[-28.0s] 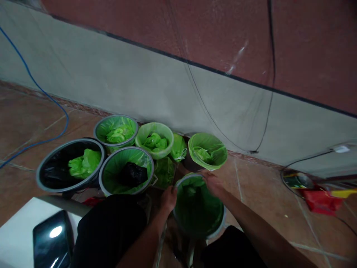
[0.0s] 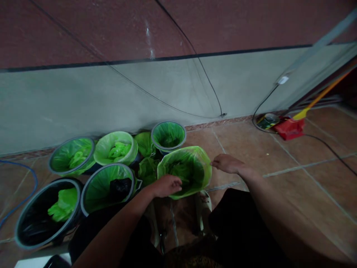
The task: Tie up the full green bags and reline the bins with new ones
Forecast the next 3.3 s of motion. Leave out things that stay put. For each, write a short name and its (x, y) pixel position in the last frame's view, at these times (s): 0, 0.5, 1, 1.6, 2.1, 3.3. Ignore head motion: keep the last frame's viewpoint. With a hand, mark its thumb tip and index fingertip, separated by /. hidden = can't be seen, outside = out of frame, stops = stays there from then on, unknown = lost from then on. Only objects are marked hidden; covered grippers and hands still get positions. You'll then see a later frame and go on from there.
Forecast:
green drawstring trash bag: (185, 172) (183, 173) (178, 172) (177, 182) (178, 179) (174, 180)
left hand: (179, 187)/(181, 186) (165, 162)/(163, 161) (171, 152)/(173, 153) (185, 157)/(189, 155) (182, 162)/(184, 168) (179, 166)/(181, 168)
right hand: (209, 167)/(216, 170) (202, 184)/(207, 188) (200, 160)/(201, 166) (175, 169)/(176, 168) unknown

